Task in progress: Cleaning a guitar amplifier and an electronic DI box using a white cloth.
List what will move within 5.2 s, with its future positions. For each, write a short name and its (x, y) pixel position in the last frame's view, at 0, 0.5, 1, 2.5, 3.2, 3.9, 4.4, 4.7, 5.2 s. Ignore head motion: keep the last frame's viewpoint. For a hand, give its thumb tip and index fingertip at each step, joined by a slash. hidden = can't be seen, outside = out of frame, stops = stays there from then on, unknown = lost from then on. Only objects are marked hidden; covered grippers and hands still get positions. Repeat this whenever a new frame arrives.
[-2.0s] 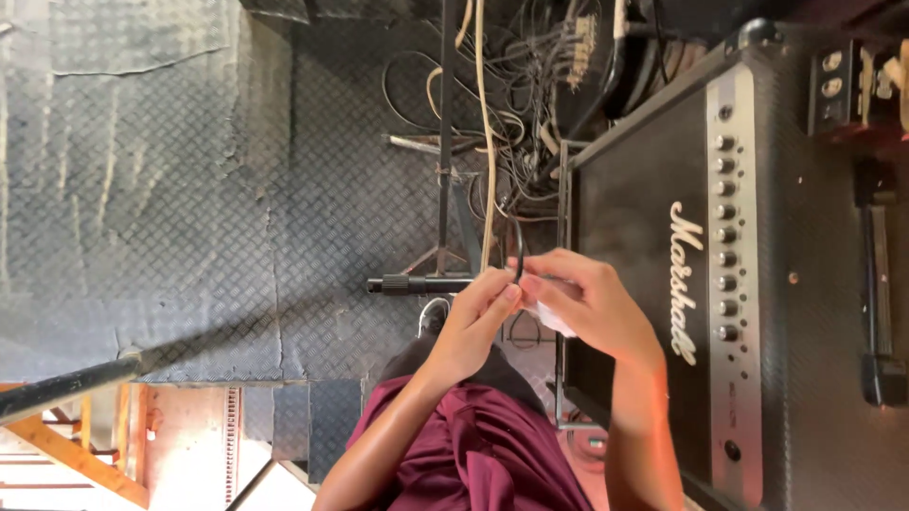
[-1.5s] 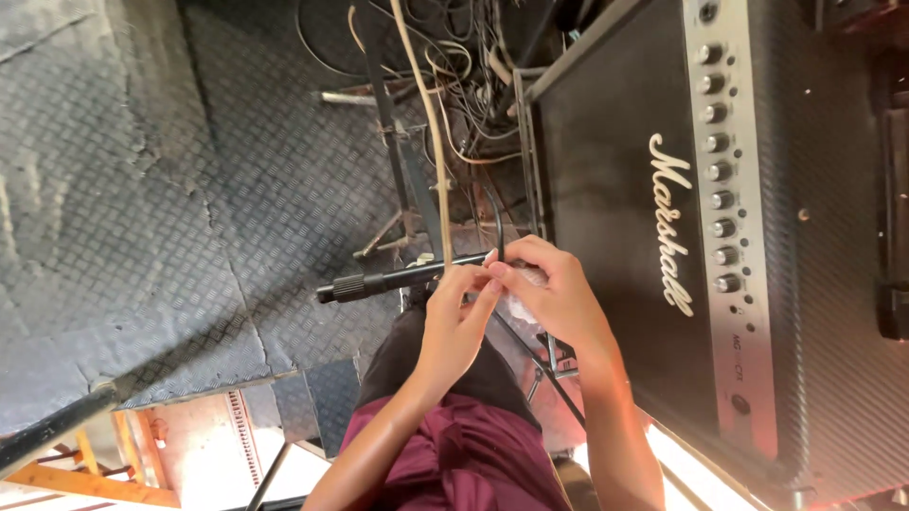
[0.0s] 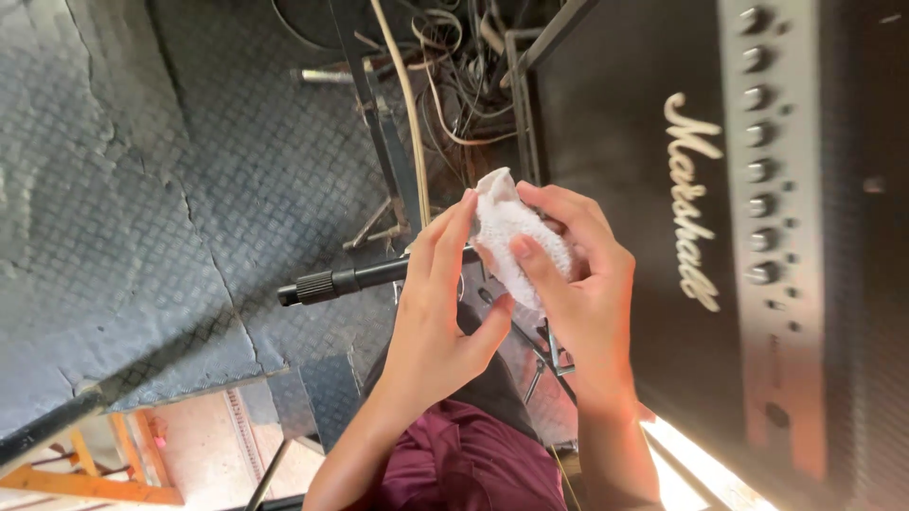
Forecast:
white cloth: (517, 241) (692, 406) outside outside outside outside outside outside outside
left hand: (505, 305)/(476, 199) (646, 449)/(727, 368) outside outside outside outside (894, 422)/outside (905, 412)/outside outside
right hand: (516, 248)/(522, 201) (677, 415)/(712, 336) outside outside outside outside outside outside outside

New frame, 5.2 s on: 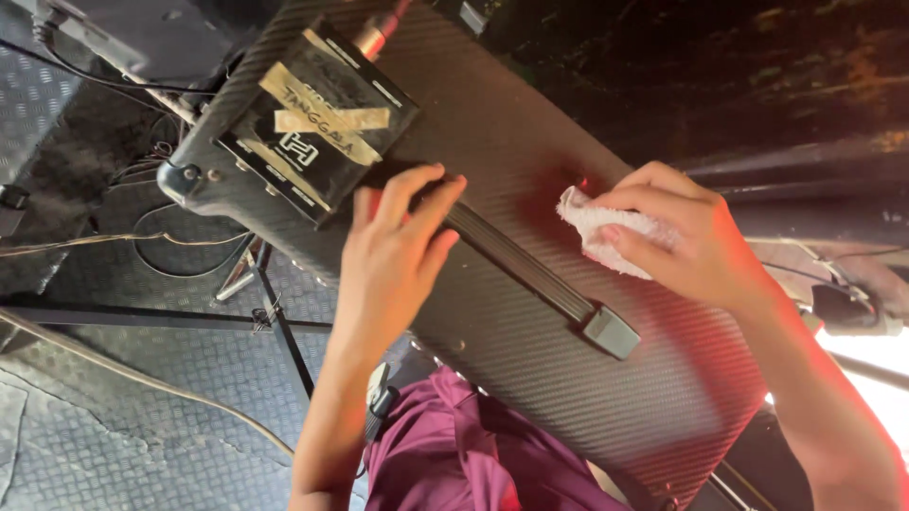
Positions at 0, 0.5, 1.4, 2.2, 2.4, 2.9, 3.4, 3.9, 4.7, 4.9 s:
white cloth: (611, 234) (461, 207) (480, 266) (461, 191) (482, 207) (478, 314) (494, 296) (504, 301) (487, 321) (484, 348)
left hand: (447, 237)/(464, 184) (449, 236)/(451, 160) (448, 269)/(449, 170) (423, 233)/(421, 191) (426, 231)/(423, 186) (493, 328)/(491, 297) (479, 299)/(458, 268) (415, 313)/(434, 305) (470, 269)/(467, 267) (485, 283)/(479, 274)
right hand: (611, 237)/(596, 210) (480, 234)/(470, 220) (512, 268)/(481, 259) (460, 224)/(447, 205) (506, 250)/(471, 215) (487, 300)/(463, 275) (521, 313)/(570, 294) (595, 282)/(571, 262) (487, 347)/(469, 223) (484, 300)/(472, 244)

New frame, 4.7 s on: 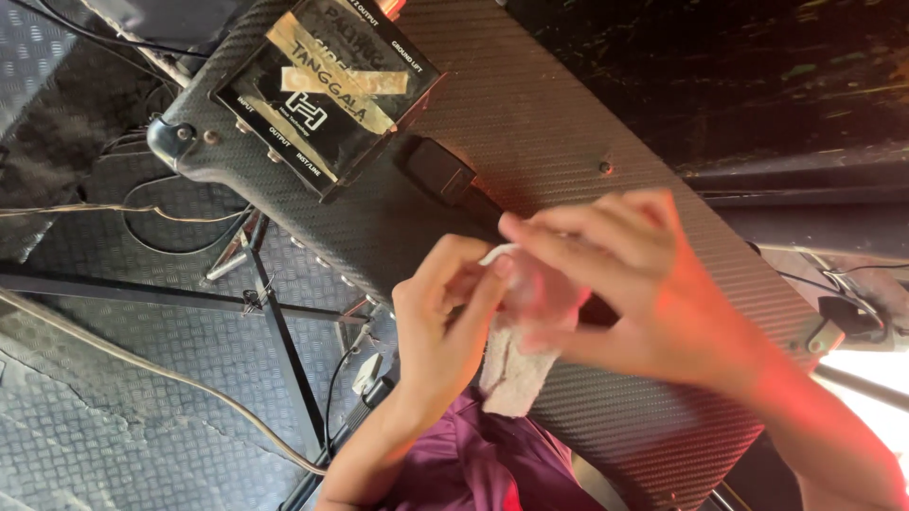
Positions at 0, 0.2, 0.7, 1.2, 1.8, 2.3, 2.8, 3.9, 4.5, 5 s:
white cloth: (523, 326) (518, 355) (522, 317) (513, 330) (502, 330) (534, 290) (532, 321) (575, 337) (664, 376) (682, 321)
left hand: (505, 272)/(501, 270) (520, 287)/(514, 278) (485, 263)/(474, 252) (450, 213)/(448, 179) (455, 231)/(462, 182) (450, 231)/(451, 184) (456, 232)/(459, 181) (457, 231)/(461, 182) (495, 261)/(500, 217) (614, 289)/(624, 259)
right hand: (521, 353)/(510, 225) (515, 304)/(509, 247) (520, 256)/(494, 227) (486, 207)/(495, 207) (480, 228)/(470, 212) (529, 213)/(509, 188) (502, 224)/(484, 196) (522, 236)/(551, 262) (674, 318)/(635, 313) (672, 326)/(661, 313)

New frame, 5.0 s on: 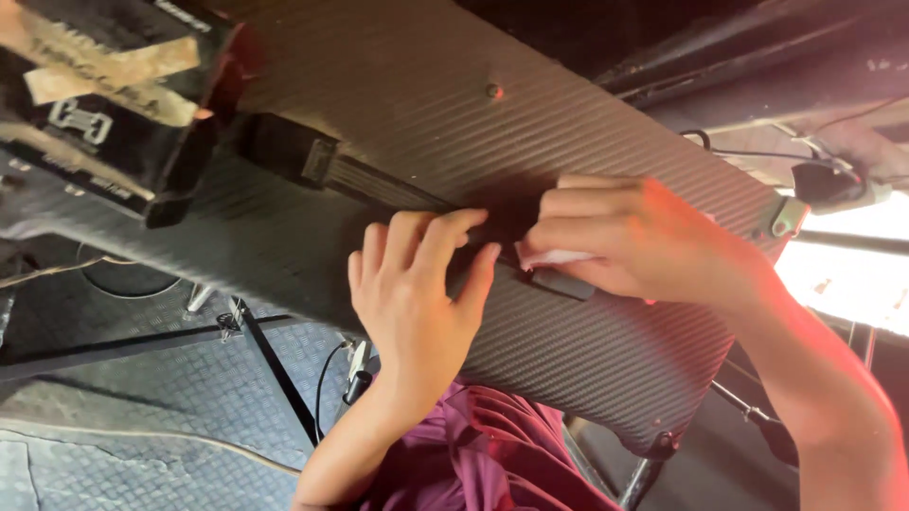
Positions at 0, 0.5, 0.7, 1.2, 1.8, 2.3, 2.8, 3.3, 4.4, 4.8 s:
white cloth: (561, 260) (541, 267) (468, 220) (470, 237) (435, 215) (559, 248) (414, 338) (349, 342) (562, 294) (559, 354)
left hand: (487, 246)/(482, 212) (448, 244)/(449, 206) (436, 244)/(418, 213) (426, 243)/(407, 228) (424, 252)/(394, 223) (328, 328)/(307, 288) (285, 339)/(293, 319) (285, 341)/(295, 326) (558, 330)/(561, 277) (587, 331)/(607, 286)
right hand: (555, 268)/(535, 259) (542, 263)/(522, 259) (449, 226)/(432, 214) (486, 223)/(465, 225) (455, 215)/(435, 205) (567, 265)/(526, 258) (385, 276)/(342, 232) (316, 292)/(302, 280) (559, 267)/(563, 228) (536, 317)/(534, 277)

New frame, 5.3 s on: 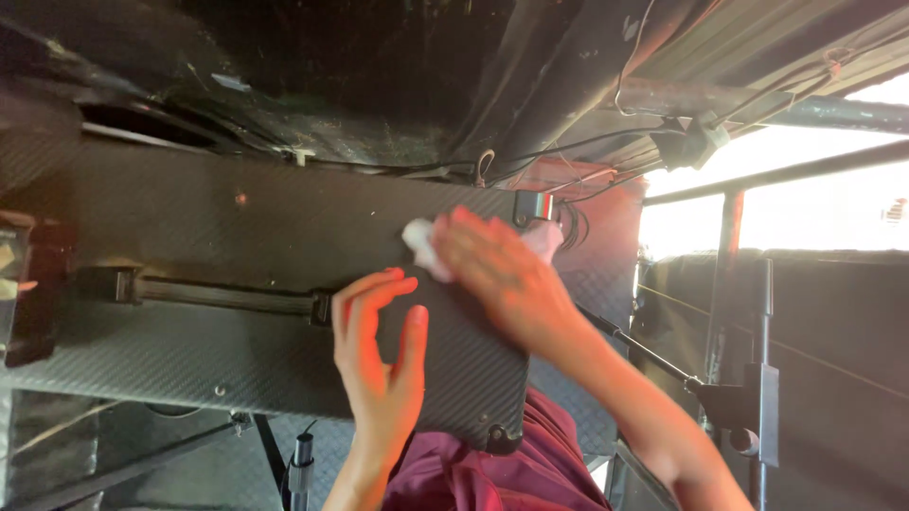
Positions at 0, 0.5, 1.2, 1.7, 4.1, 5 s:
white cloth: (432, 247) (400, 269) (296, 252) (216, 233) (592, 138) (530, 371)
left hand: (422, 319)/(411, 290) (339, 327)/(329, 302) (243, 286)/(234, 265) (213, 305)/(202, 285) (328, 334)/(335, 310) (393, 393)/(387, 383)
right hand: (459, 286)/(436, 239) (434, 282)/(391, 251) (310, 253)/(283, 240) (236, 240)/(207, 228) (608, 146)/(608, 119) (549, 373)/(546, 360)

